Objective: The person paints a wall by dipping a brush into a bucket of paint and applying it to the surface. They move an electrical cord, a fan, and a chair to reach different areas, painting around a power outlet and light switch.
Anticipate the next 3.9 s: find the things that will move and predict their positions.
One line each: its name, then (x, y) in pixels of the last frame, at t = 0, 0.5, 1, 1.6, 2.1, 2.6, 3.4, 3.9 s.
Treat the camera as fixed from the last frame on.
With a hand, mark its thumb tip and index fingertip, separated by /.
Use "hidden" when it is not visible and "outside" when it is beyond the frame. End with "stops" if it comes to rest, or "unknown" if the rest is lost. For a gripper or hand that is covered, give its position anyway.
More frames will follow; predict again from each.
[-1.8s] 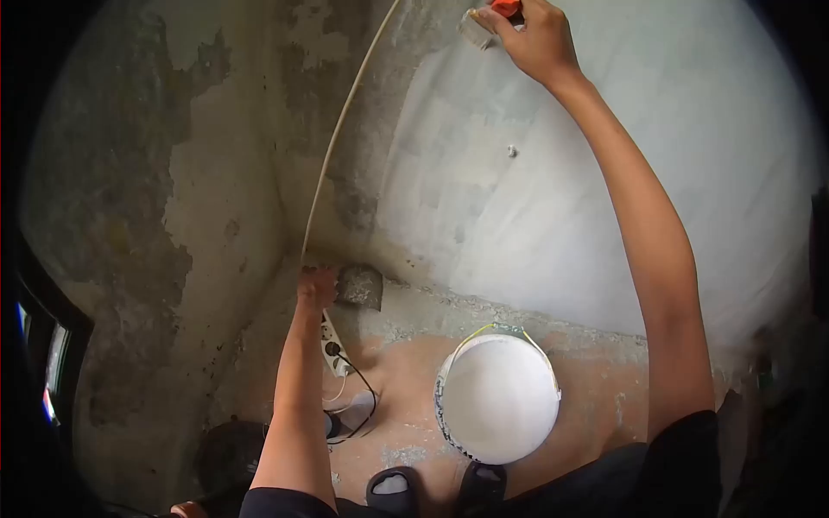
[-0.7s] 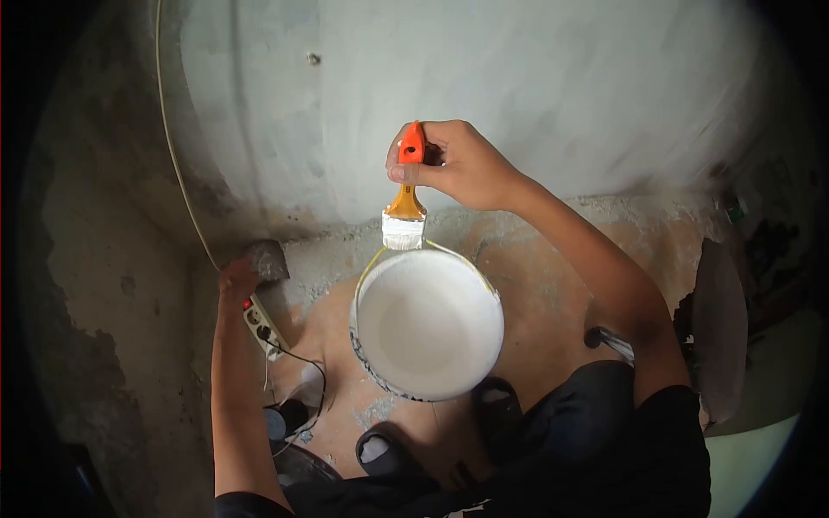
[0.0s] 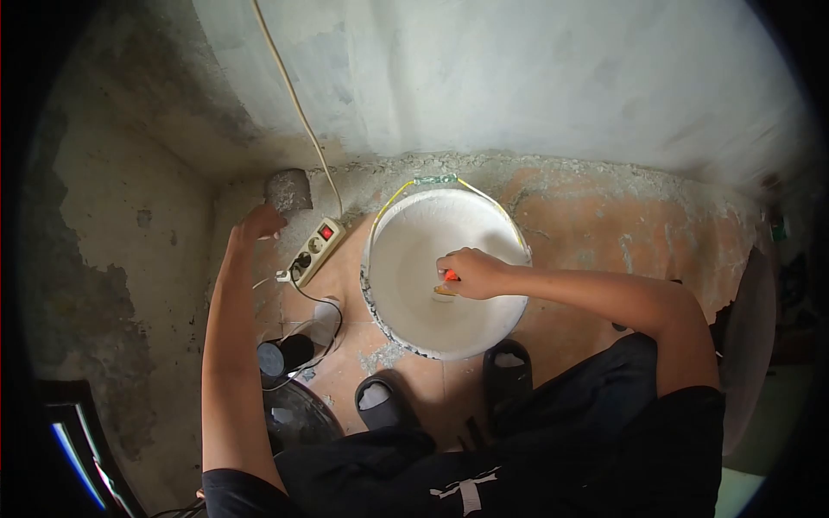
paintbrush with orange handle: (447, 282) (444, 273) (447, 276) hidden hidden (451, 267) (512, 241) (511, 239)
white power strip with cord: (312, 251) (311, 248) (295, 270) (286, 280) (303, 279) stops
left hand: (285, 226)/(275, 228) (330, 232)/(318, 203) (306, 231)/(292, 221) (285, 244)/(278, 251) (332, 204)/(324, 197) (332, 222)/(335, 201) (344, 230)/(340, 217) (344, 232)/(339, 220)
right hand: (447, 288)/(451, 281) (443, 283)/(447, 274) (448, 283)/(448, 275) (451, 283)/(448, 278) (466, 289)/(460, 281) (473, 262)/(469, 254) (536, 228)/(526, 221) (541, 237)/(532, 228)

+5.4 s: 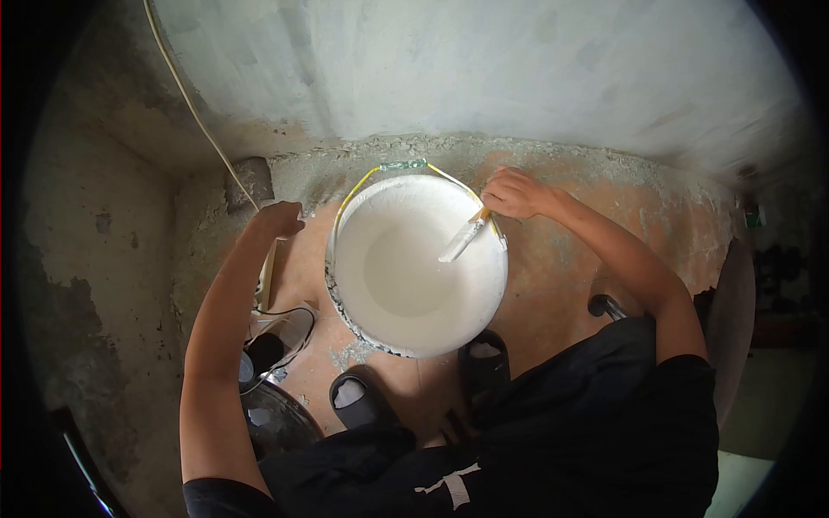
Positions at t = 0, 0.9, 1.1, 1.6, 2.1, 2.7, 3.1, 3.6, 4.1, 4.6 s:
white power strip with cord: (266, 276) (262, 294) stops
left hand: (301, 226)/(297, 215) (360, 168)/(364, 175) (361, 195)/(362, 189) (368, 197)/(359, 204) (368, 200)/(360, 202) (369, 208)/(361, 186) (365, 209)/(359, 185) (346, 232)/(339, 204) (338, 253)/(325, 241) (336, 254)/(328, 250)

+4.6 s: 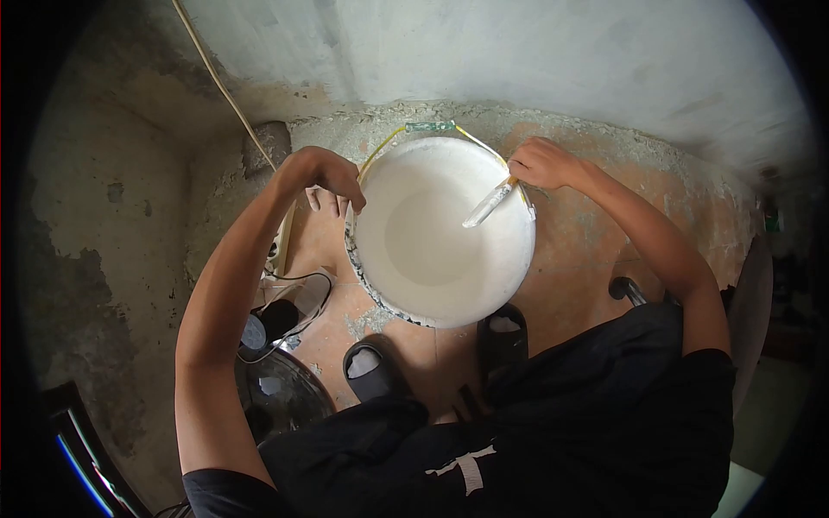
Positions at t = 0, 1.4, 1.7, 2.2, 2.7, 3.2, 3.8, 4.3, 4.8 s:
left hand: (358, 216)/(350, 212) (360, 135)/(386, 135) (369, 150)/(402, 137) (366, 165)/(406, 146) (365, 176)/(406, 157) (377, 192)/(392, 172) (380, 191)/(393, 152) (377, 194)/(397, 154) (387, 205)/(402, 163)

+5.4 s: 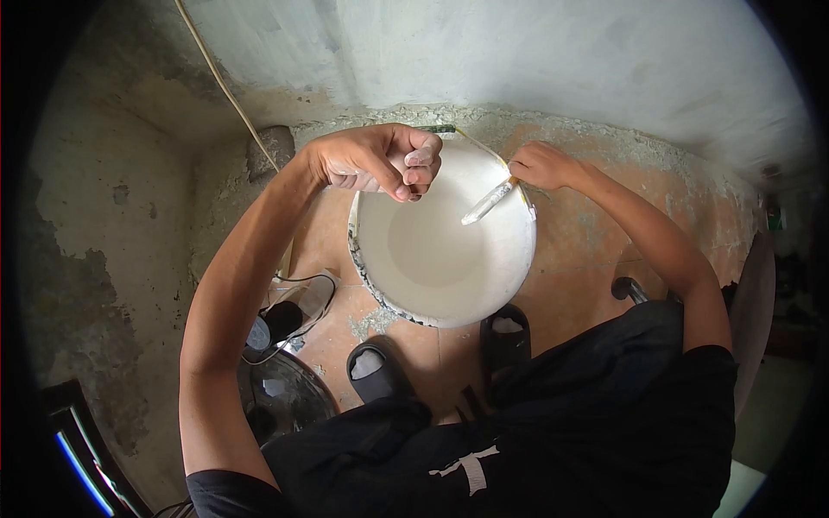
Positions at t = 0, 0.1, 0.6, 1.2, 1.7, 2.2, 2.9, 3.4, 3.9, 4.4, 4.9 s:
left hand: (403, 205)/(404, 161) (404, 208)/(405, 162) (417, 152)/(414, 150) (385, 108)/(391, 109) (383, 152)/(381, 158) (358, 195)/(365, 182) (357, 188)/(360, 184) (355, 194)/(353, 186) (366, 192)/(354, 188) (387, 162)/(373, 158) (394, 160)/(374, 165)

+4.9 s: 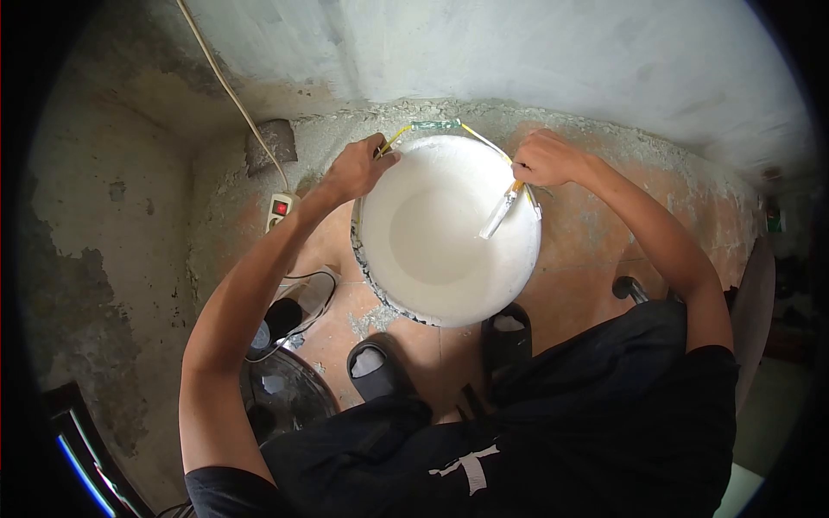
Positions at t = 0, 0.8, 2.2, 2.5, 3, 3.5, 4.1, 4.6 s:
paintbrush with orange handle: (509, 199) (510, 184) (496, 200) (487, 195) (500, 210) (508, 213) (501, 198) (459, 203)
left hand: (398, 155)/(377, 161) (405, 151)/(382, 158) (436, 150)/(421, 122) (436, 151)/(419, 126) (453, 154)/(431, 124) (434, 103)/(429, 104) (369, 129)/(372, 128) (345, 172)/(352, 166)
right hand: (521, 167)/(537, 169) (519, 161)/(544, 162) (519, 185)/(534, 176) (526, 183)/(517, 169) (526, 202)/(515, 197) (512, 208)/(497, 198) (488, 189)/(498, 174) (452, 194)/(461, 187)

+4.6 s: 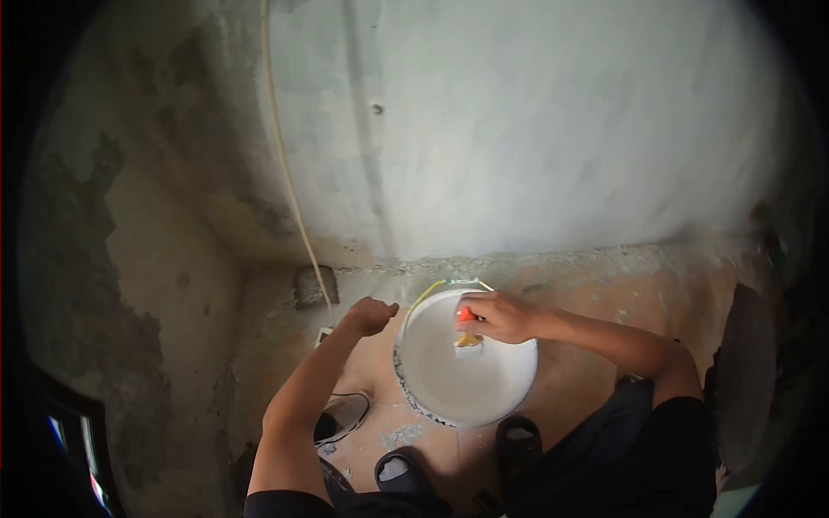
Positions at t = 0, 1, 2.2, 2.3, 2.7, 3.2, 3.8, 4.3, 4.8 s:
paintbrush with orange handle: (466, 333) (420, 119) (266, 111) (270, 127) (256, 114) outside (274, 30) (260, 40) outside
white power strip with cord: (323, 339) (285, 344) (284, 360) (284, 359) (287, 356) (285, 355) hidden hidden hidden
left hand: (383, 316)/(388, 312) (296, 329)/(297, 326) (298, 321)/(299, 318) stops
right hand: (462, 327)/(467, 323) (488, 69)/(465, 85) (276, 138)/(269, 139) (280, 152)/(274, 151) (256, 117)/(262, 106) outside (294, 49)/(283, 51) (254, 33)/(269, 25) outside

